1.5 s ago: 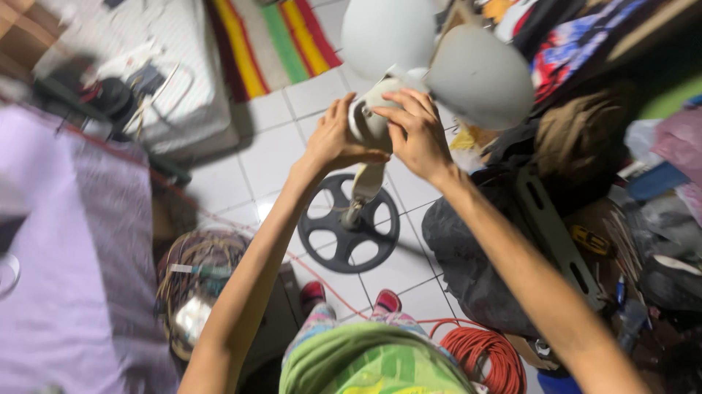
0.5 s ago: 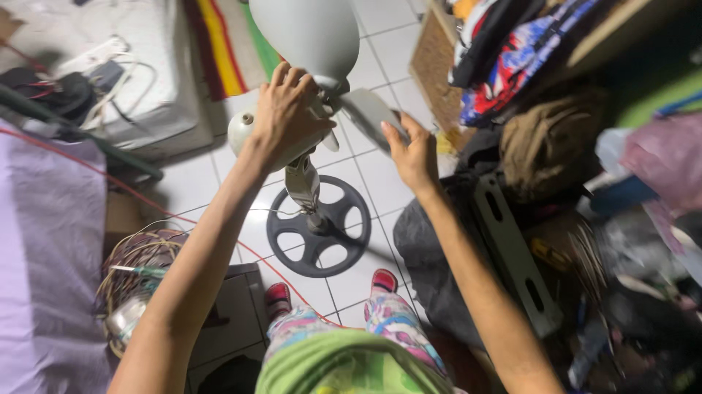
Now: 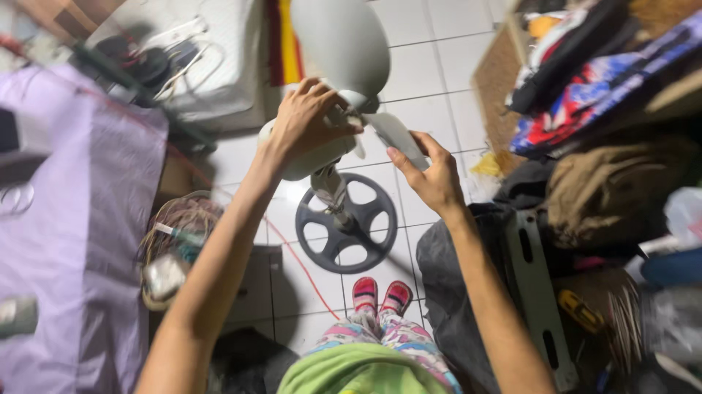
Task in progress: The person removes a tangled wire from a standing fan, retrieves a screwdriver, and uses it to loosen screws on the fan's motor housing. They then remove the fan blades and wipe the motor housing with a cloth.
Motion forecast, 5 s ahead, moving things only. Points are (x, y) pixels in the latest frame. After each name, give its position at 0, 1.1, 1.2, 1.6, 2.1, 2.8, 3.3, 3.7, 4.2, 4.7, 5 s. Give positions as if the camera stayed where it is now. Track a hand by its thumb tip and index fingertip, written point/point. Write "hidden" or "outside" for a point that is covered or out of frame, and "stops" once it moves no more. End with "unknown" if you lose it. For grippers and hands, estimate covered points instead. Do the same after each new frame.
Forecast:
white standing fan with black base: (327, 129) (323, 132) (319, 141) (319, 135) (312, 135) (312, 136) (316, 147) (312, 155) (314, 150) (314, 137) (298, 139)
left hand: (357, 133)/(341, 107) (308, 113)/(292, 96) (299, 123)/(284, 114) (283, 101)/(258, 95) (322, 60)/(291, 66) (296, 77)/(281, 78) (294, 94)/(288, 112) (312, 129)/(314, 149) (325, 127)/(326, 149) (399, 204)/(364, 246) (282, 170)/(259, 238)
right hand: (392, 152)/(401, 137) (326, 95)/(314, 68) (320, 101)/(306, 64) (360, 116)/(313, 67) (330, 131)/(325, 131) (334, 168)/(350, 176) (339, 169)/(344, 180) (336, 167)/(338, 178) (332, 164)/(334, 168) (302, 73)/(293, 75) (290, 66)/(284, 80)

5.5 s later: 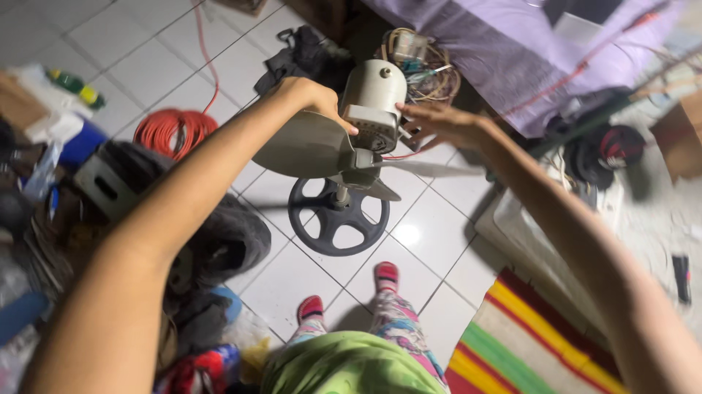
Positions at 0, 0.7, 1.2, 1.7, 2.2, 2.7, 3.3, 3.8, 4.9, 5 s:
white standing fan with black base: (369, 131) (354, 142) (397, 153) (390, 144) (407, 153) (388, 136) (382, 134) (394, 132) (382, 138) (379, 137)
left hand: (355, 137)/(325, 125) (338, 138)/(306, 149) (392, 149)/(360, 167) (346, 101)/(331, 131) (398, 115)/(371, 102) (413, 129)/(392, 114) (424, 111)/(404, 116) (439, 115)/(414, 129) (418, 131)/(396, 135) (413, 134)/(391, 138)
right hand: (405, 107)/(400, 114) (376, 111)/(350, 127) (403, 120)/(395, 138) (530, 31)/(519, 30) (427, 168)/(408, 181) (395, 157)/(381, 172) (367, 158)/(365, 173) (394, 164)/(393, 173) (373, 163)/(374, 174) (371, 166)/(374, 175)

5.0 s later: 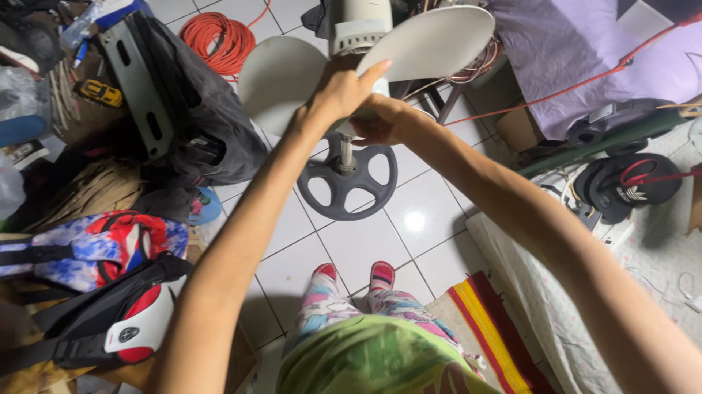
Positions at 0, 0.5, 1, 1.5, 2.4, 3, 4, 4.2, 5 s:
white standing fan with black base: (360, 68) (375, 70) (382, 72) (368, 77) (374, 65) (377, 73) (387, 74) (385, 68) (391, 57)
left hand: (385, 66)/(370, 71) (404, 70)/(397, 79) (416, 77)/(409, 83) (384, 98)/(396, 92) (393, 86)/(394, 98) (400, 101)/(406, 99) (408, 100)/(412, 99) (410, 96)/(427, 64) (436, 88)/(430, 95)
right hand: (349, 101)/(351, 112) (377, 111)/(381, 128) (389, 121)/(384, 134) (393, 110)/(405, 116) (423, 99)/(428, 117) (438, 110)/(432, 125) (448, 107)/(425, 128) (447, 112)/(429, 130) (443, 103)/(421, 121)

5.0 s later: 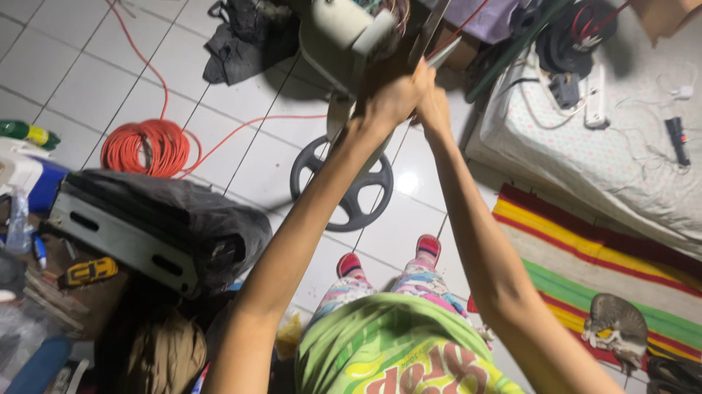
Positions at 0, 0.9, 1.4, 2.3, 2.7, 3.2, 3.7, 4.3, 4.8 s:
white standing fan with black base: (373, 57) (380, 92) stops
left hand: (427, 58)/(421, 67) (452, 181)/(448, 170) (514, 138)/(513, 140) (504, 127)/(504, 128) (538, 141)/(538, 143) (694, 327)/(687, 329) outside outside outside
right hand: (424, 68)/(406, 95) (479, 184)/(466, 193) (499, 168)/(489, 168) (645, 140)/(591, 132) outside/(615, 138) outside outside outside outside

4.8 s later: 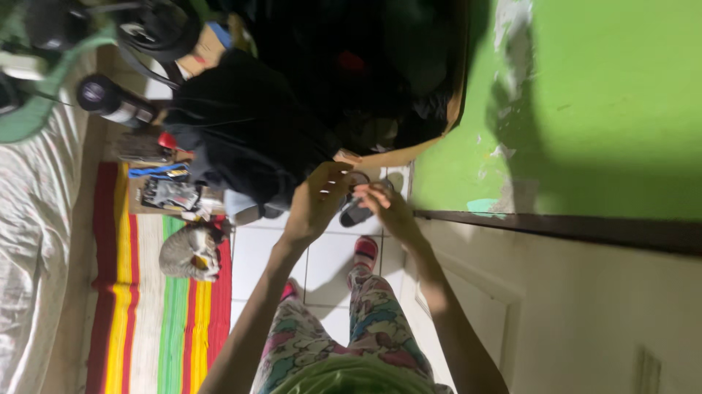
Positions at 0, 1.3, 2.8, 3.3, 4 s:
black cloth: hidden (403, 115) outside outside outside
left hand: (344, 185)/(346, 173) (368, 130)/(371, 133) outside outside outside
right hand: (366, 195)/(359, 188) (427, 97)/(424, 97) outside outside outside

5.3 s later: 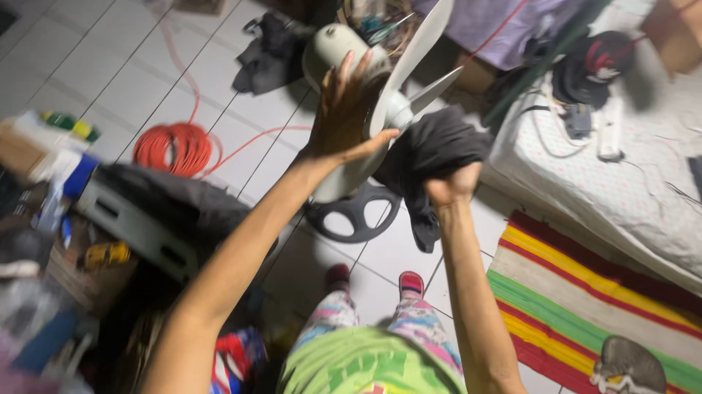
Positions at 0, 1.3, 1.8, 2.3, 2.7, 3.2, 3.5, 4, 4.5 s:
white standing fan with black base: (367, 98) (380, 102) (377, 95) (377, 94) (370, 95) (377, 85) (373, 85) (367, 109) (367, 109)
black cloth: (430, 155) (395, 179) (389, 177) (402, 162) (411, 167) (414, 191) (416, 185) (437, 171) (515, 203)
left hand: (395, 135)/(384, 77) (396, 137)/(407, 96) (403, 126)/(412, 86) (405, 122)/(414, 86) (406, 134)/(405, 67) (420, 119)/(415, 57) (412, 114)/(418, 58) (450, 212)/(451, 174) (483, 196)/(483, 196)
right hand: (472, 134)/(448, 124) (417, 107)/(419, 121) (406, 103)/(417, 109) (410, 116)/(422, 111) (439, 135)/(430, 137) (447, 142)/(447, 136) (428, 149)/(428, 125) (469, 168)/(479, 149) (577, 195)/(584, 189)

